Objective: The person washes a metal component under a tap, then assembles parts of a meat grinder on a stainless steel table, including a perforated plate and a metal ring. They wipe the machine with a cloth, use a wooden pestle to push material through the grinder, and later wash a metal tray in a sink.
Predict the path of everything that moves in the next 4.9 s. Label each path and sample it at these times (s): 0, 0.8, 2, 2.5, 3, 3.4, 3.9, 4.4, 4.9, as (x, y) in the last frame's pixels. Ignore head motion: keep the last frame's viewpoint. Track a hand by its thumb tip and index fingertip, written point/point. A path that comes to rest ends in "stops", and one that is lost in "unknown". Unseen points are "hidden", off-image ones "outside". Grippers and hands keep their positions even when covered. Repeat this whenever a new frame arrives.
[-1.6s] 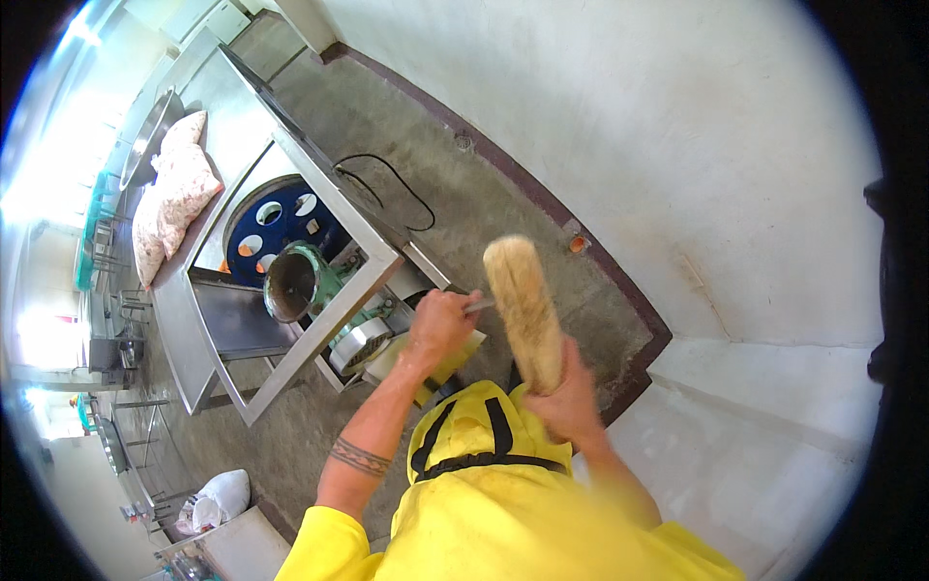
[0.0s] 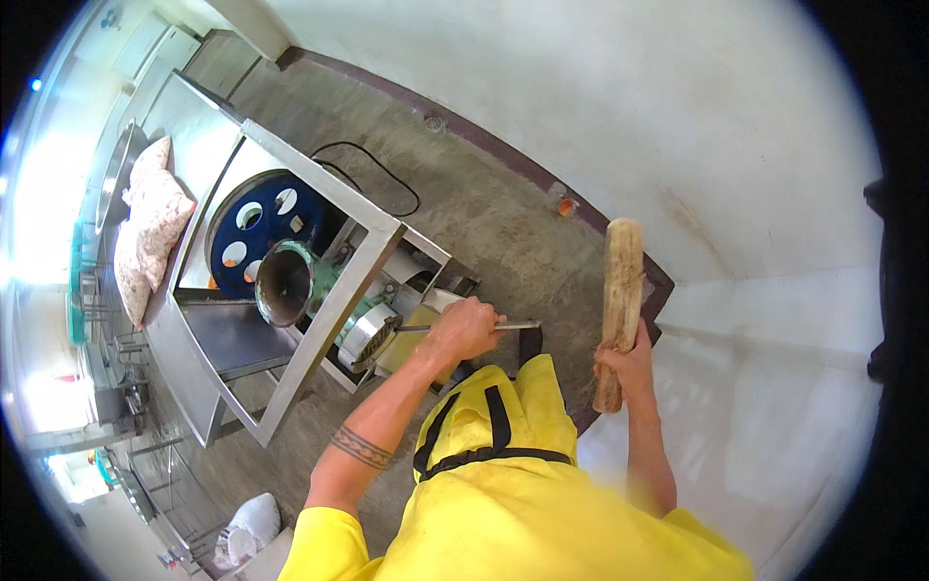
wooden pestle: (620, 312) (673, 336) (561, 377) (587, 379) (544, 380) (639, 351) (645, 328) (614, 349) (342, 481)
thin metal rod: (467, 327) (458, 363) (463, 328) (462, 328) (457, 328) (459, 319) (456, 320) (473, 370) hidden
left hand: (499, 333)/(494, 327) (484, 370)/(480, 362) (490, 338)/(479, 333) (490, 332)/(477, 329) (489, 332)/(476, 328) (485, 324)/(474, 320) (485, 321)/(469, 321) (495, 367)/(482, 365) (287, 467)/(303, 450)
right hand: (603, 349)/(621, 318) (641, 356)/(655, 345) (573, 407)/(587, 381) (574, 412)/(589, 389) (538, 414)/(549, 382) (602, 366)/(604, 354) (612, 348)/(617, 332) (607, 393)/(609, 356) (369, 491)/(363, 451)

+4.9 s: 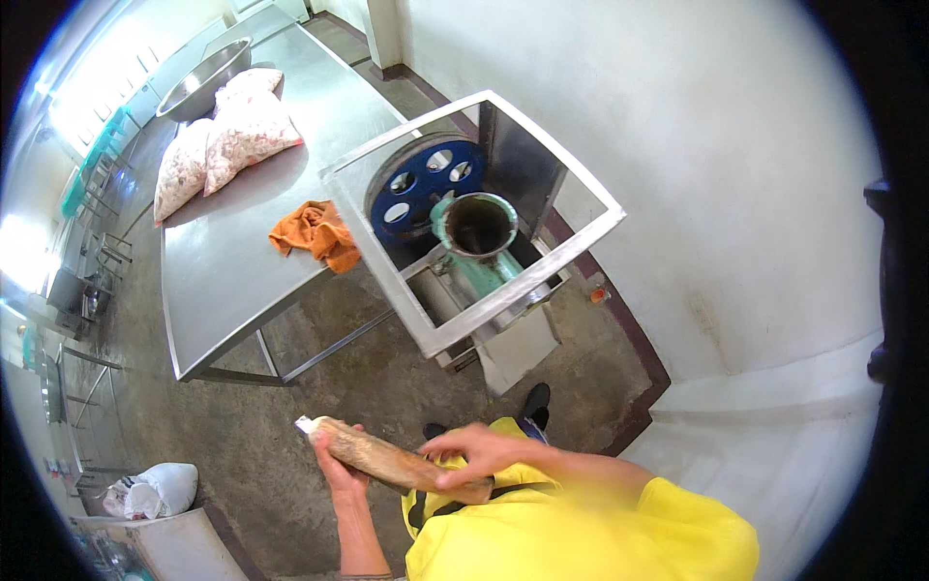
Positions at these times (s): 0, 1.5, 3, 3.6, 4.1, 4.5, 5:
wooden pestle: (395, 463) (268, 250) hidden hidden hidden hidden hidden
left hand: (319, 435)/(337, 423) (254, 206)/(246, 225) outside unknown
right hand: (448, 472)/(440, 432) (316, 303)/(329, 283) (274, 563)/(292, 556) outside outside outside outside

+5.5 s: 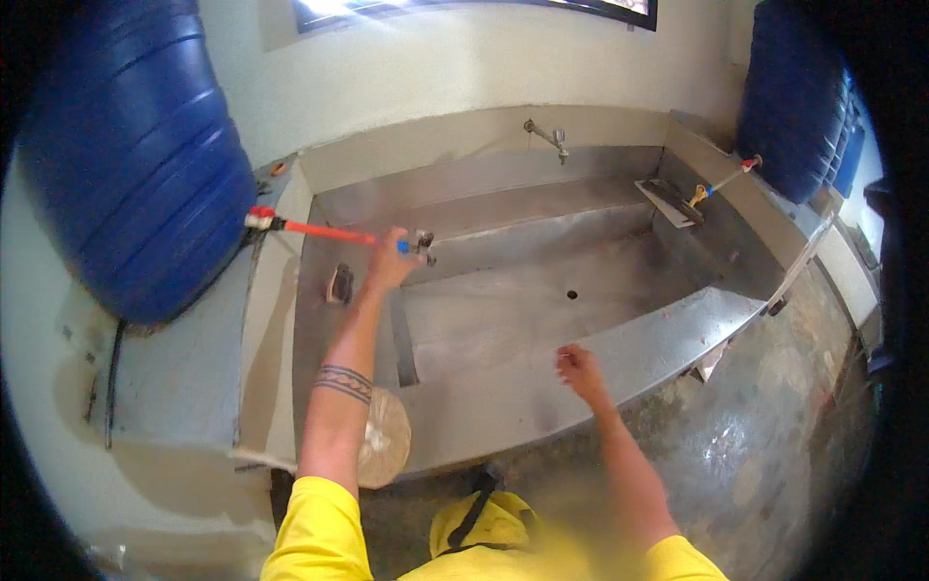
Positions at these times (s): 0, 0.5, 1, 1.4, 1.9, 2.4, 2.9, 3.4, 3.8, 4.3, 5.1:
left hand: (411, 249)/(402, 234) (426, 274)/(428, 268) (427, 272)/(429, 262) (437, 262)/(444, 258) (571, 279)/(570, 277) (717, 334)/(713, 333) (753, 393)/(749, 395) (765, 425)/(758, 422) (797, 439)/(793, 437) (838, 449)/(835, 451) unknown
right hand: (562, 365)/(560, 360) (457, 298)/(453, 306) (431, 291)/(416, 296) (403, 289)/(398, 287) (563, 304)/(556, 303) (689, 345)/(673, 345) (691, 571)/(688, 576) (773, 533)/(768, 537) (796, 534)/(795, 534) unknown

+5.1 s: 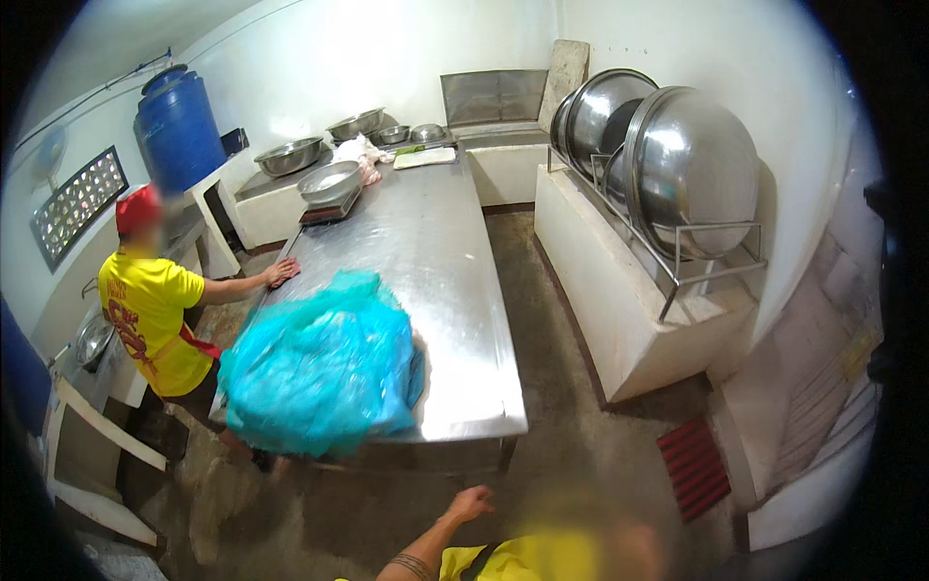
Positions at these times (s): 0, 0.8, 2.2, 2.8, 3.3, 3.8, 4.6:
left hand: (488, 506)/(488, 497) (498, 339)/(499, 340) (493, 175)/(495, 177) (487, 216)/(487, 222) (520, 263)/(518, 267) (540, 297)/(537, 300) (598, 424)/(596, 426)
right hand: (627, 532)/(627, 532) (587, 290)/(586, 294) (541, 188)/(542, 192) (521, 196)/(521, 198) (472, 187)/(470, 193) (466, 224)/(465, 230) (503, 440)/(501, 448)

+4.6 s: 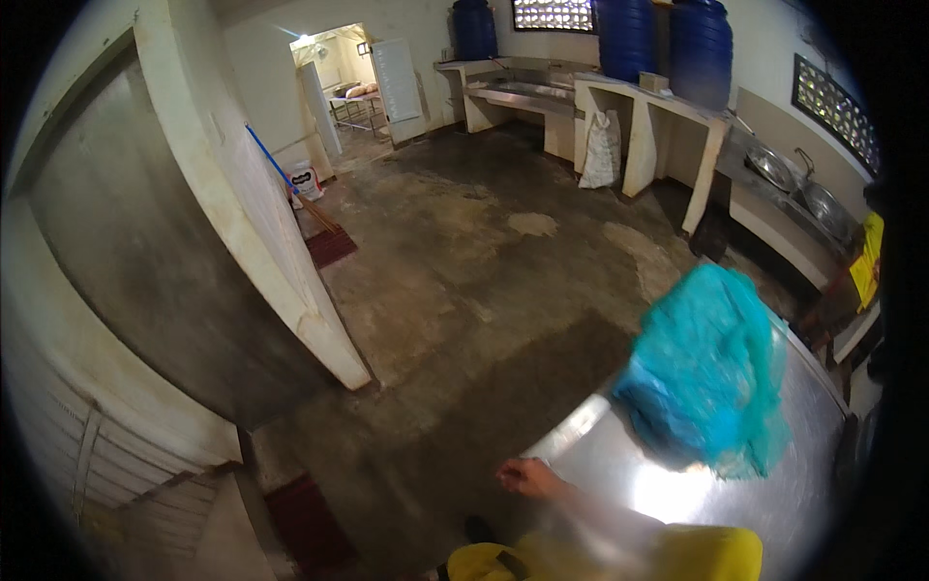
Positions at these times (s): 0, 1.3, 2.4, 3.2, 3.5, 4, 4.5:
left hand: (417, 567)/(420, 566) (402, 217)/(403, 222) (330, 174)/(331, 177) (311, 159)/(311, 163) (296, 145)/(297, 146) (285, 147)/(285, 148) (255, 159)/(252, 160)
right hand: (503, 481)/(501, 475) (405, 329)/(405, 333) (385, 179)/(387, 182) (353, 146)/(353, 146) (338, 146)/(339, 146) (304, 136)/(305, 137) (255, 147)/(255, 148)

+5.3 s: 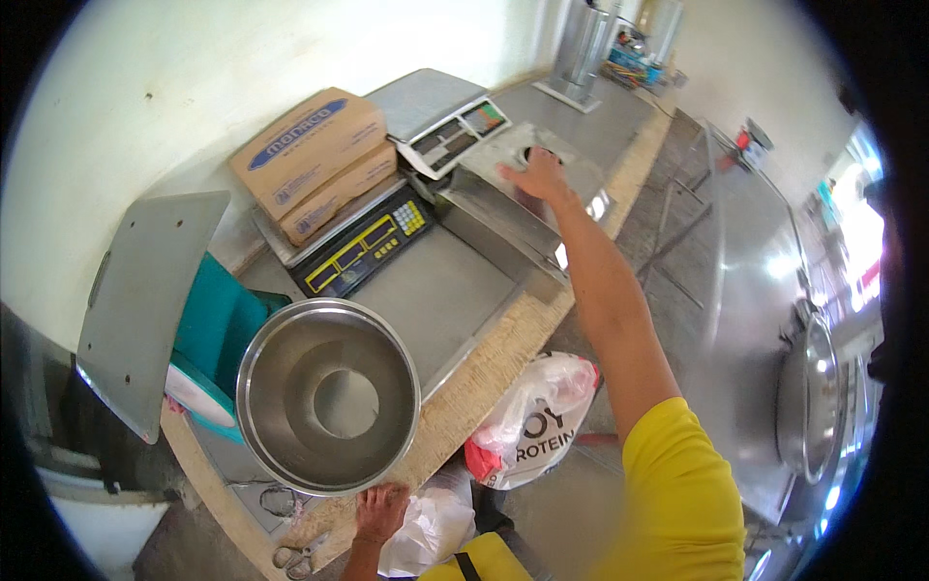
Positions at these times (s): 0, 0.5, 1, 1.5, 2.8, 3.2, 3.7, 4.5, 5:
square steel tray with a round hole: (523, 196) (543, 226) (668, 314) hidden (67, 410) (53, 375) (33, 382) hidden (44, 428)
left hand: (408, 505)/(406, 491) (412, 499)/(412, 489) (432, 504)/(422, 478) outside (77, 461)/(80, 457) (57, 422)/(59, 421) (35, 419)/(36, 417) unknown
right hand: (499, 170)/(533, 154) (534, 162)/(560, 178) (728, 245)/(717, 239) unknown

